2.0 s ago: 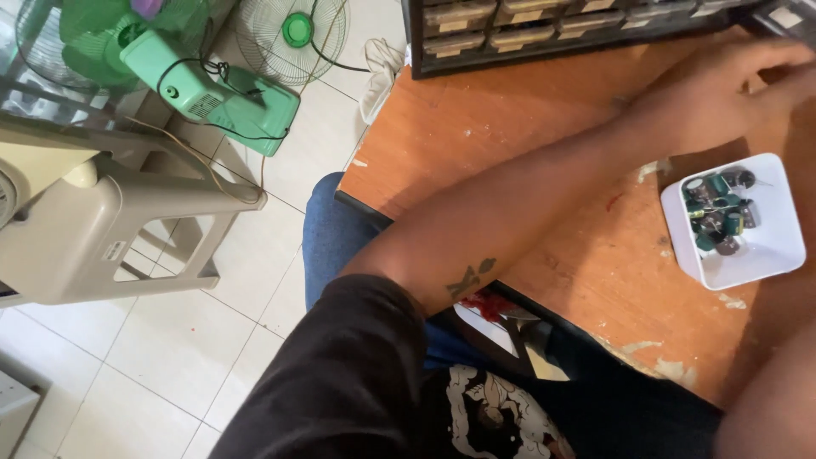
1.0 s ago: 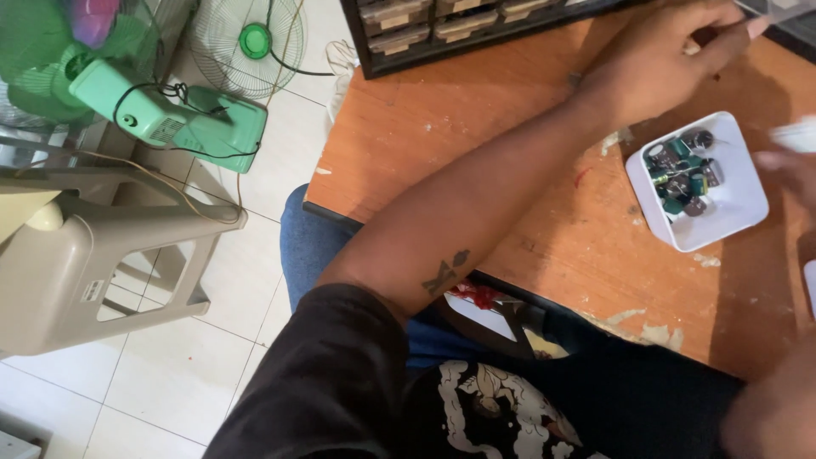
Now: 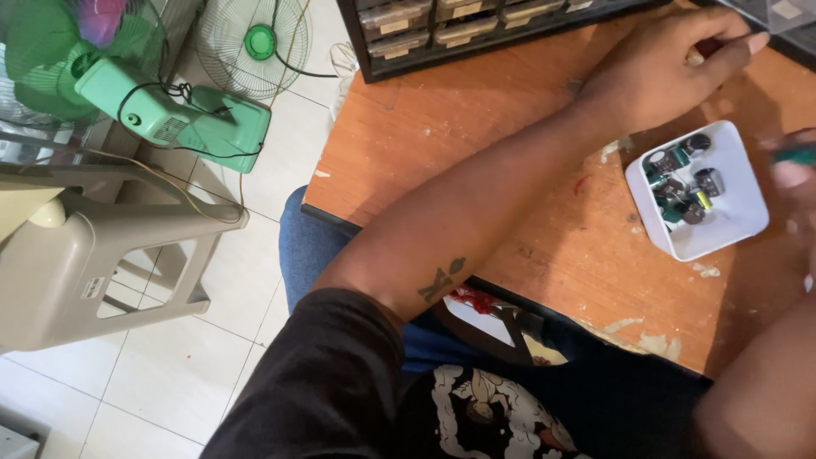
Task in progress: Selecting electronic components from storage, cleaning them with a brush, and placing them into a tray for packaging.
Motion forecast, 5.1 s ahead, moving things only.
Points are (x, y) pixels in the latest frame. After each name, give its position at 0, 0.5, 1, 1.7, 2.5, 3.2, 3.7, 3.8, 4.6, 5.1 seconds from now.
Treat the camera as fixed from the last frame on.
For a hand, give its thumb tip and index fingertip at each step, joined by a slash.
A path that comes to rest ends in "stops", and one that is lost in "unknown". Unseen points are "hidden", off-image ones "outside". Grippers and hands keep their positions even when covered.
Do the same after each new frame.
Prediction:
white toothbrush: hidden hidden hidden hidden (704, 135) (508, 120) (513, 109) (514, 116) (500, 130) (519, 113)
green cylindrical capacitor: (794, 156) (803, 97) (795, 99) (763, 132) (544, 89) (459, 97) (470, 98) (467, 100) (468, 93) (464, 99)
left hand: (762, 40)/(720, 72) (797, 78)/(799, 78) (773, 102)/(751, 106) (741, 112)/(731, 126) (525, 109)/(520, 115) (441, 117)/(448, 128) (448, 117)/(454, 125) stops
right hand: (769, 164)/(775, 139) (791, 111)/(766, 76) (781, 112)/(803, 99) outside (698, 161)/(710, 137) (514, 122)/(521, 140) (521, 110)/(523, 139) (521, 114)/(521, 147) (506, 129)/(510, 155) (529, 110)/(527, 140)

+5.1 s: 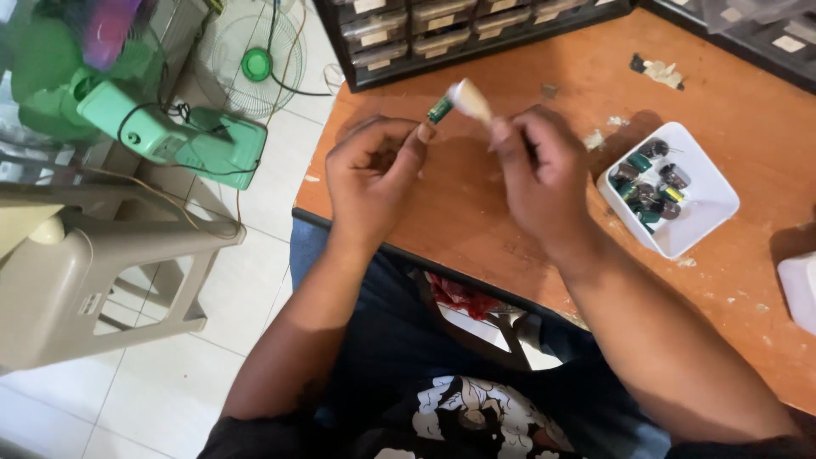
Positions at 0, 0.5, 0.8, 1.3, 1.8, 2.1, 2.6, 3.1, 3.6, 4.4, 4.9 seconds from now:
white toothbrush: (490, 121) (481, 125) (476, 126) (481, 126) (542, 142) (549, 135) outside outside outside (806, 69) outside
green cylindrical capacitor: (440, 110) (436, 111) (431, 113) (434, 113) (469, 130) (494, 136) (589, 70) outside stops
left hand: (424, 123)/(431, 134) (426, 127)/(430, 134) (423, 121)/(430, 129) (426, 120)/(430, 129) (460, 149)/(462, 151) (478, 157)/(481, 156) (458, 136)/(479, 157) (457, 133)/(476, 154) (486, 153)/(485, 157) (667, 182)/(633, 170) (659, 169)/(658, 172)
right hand: (498, 117)/(499, 146) (486, 125)/(498, 149) (479, 126)/(492, 148) (485, 123)/(495, 148) (482, 134)/(491, 107) (483, 136)/(491, 120) (774, 51)/outside unknown

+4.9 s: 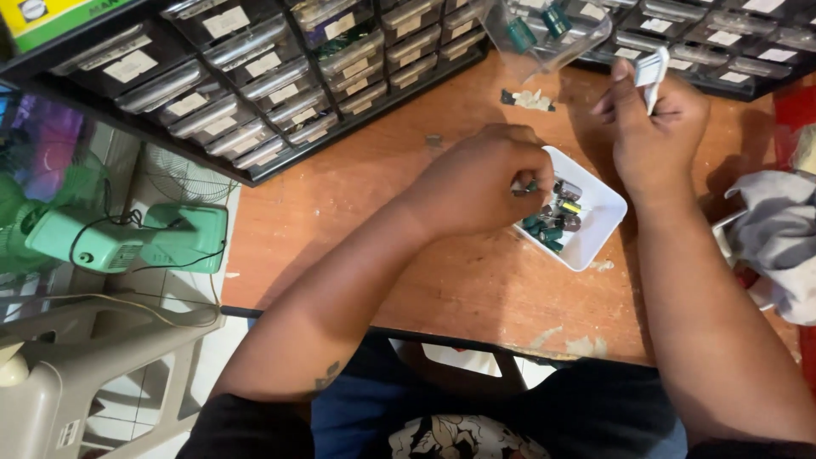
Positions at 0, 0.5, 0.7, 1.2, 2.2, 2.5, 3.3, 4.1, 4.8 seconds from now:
white toothbrush: (651, 74) (633, 115) (590, 139) (575, 141) (559, 155) (559, 160) (556, 162) (558, 157) (553, 163)
green cylindrical capacitor: (528, 186) (511, 147) (518, 133) (514, 146) (511, 144) (509, 146) (507, 147) (508, 148) (503, 144)
left hand: (540, 195)/(538, 199) (502, 121)/(507, 124) (512, 104)/(510, 106) (515, 115)/(513, 115) (507, 114)/(510, 118) (506, 115)/(509, 116) (505, 115)/(510, 116) (507, 119)/(511, 122) (502, 115)/(509, 114)
right hand: (617, 63)/(601, 109) (642, 123)/(620, 114) (564, 139)/(596, 135) (549, 155)/(578, 134) (528, 171)/(559, 154) (527, 174)/(561, 156) (525, 176)/(554, 158) (527, 175)/(556, 153) (523, 181)/(555, 156)

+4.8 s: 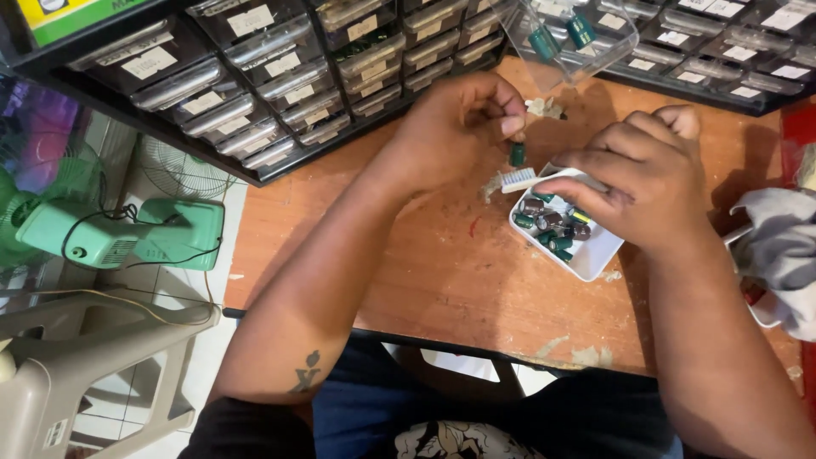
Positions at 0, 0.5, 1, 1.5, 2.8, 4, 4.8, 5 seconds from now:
white toothbrush: (565, 173) (568, 165) (568, 171) (561, 171) (559, 171) (555, 172) (589, 150) (582, 157)
right hand: (533, 190)/(567, 167) (537, 181)/(571, 161) (535, 185)/(566, 164) (534, 188)/(563, 168) (530, 189)/(559, 168) (526, 187)/(555, 169) (575, 157)/(577, 147) (572, 163)/(574, 149)

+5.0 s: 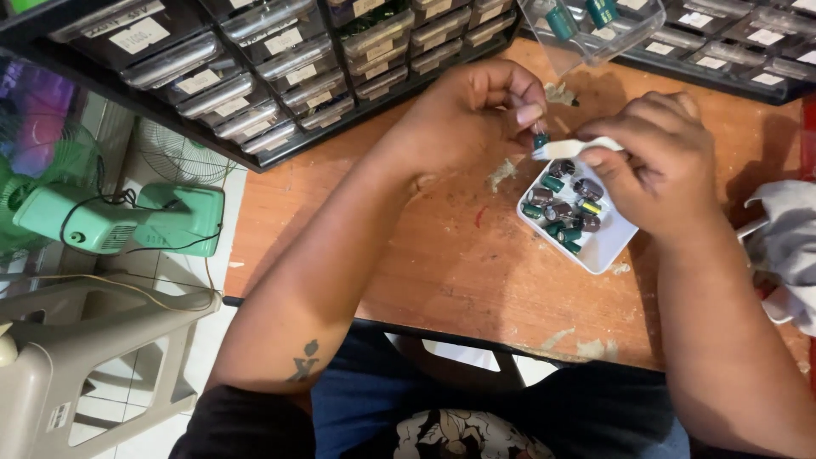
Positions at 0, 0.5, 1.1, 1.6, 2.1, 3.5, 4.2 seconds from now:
white toothbrush: (597, 144) (607, 132) (588, 139) (598, 134) (565, 146) (588, 143) (578, 152)
green cylindrical capacitor: (541, 140) (531, 141) (530, 139) (524, 140) (519, 133) (519, 128) (522, 137)
left hand: (536, 109)/(540, 111) (528, 105)/(533, 107) (529, 105)/(533, 108) (521, 105)/(525, 105) (514, 107)/(518, 106) (512, 97)/(513, 99) (520, 101)/(518, 102)
right hand: (586, 150)/(588, 136) (586, 140)/(594, 130) (567, 150)/(583, 122) (569, 150)/(593, 114) (532, 157)/(573, 132) (545, 152)/(601, 131) (537, 164)/(587, 136)

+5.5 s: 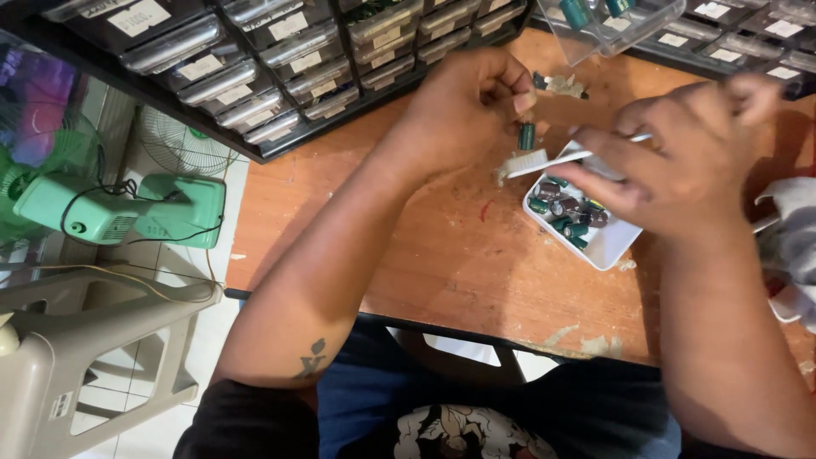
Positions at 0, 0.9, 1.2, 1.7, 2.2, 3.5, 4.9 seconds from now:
white toothbrush: (580, 153) (584, 148) (579, 154) (596, 144) (621, 134) (596, 141) (597, 152)
right hand: (543, 169)/(589, 135) (543, 158)/(596, 131) (541, 163)/(589, 135) (564, 158)/(602, 124) (578, 150)/(622, 120) (559, 159)/(615, 124) (562, 164)/(612, 130)

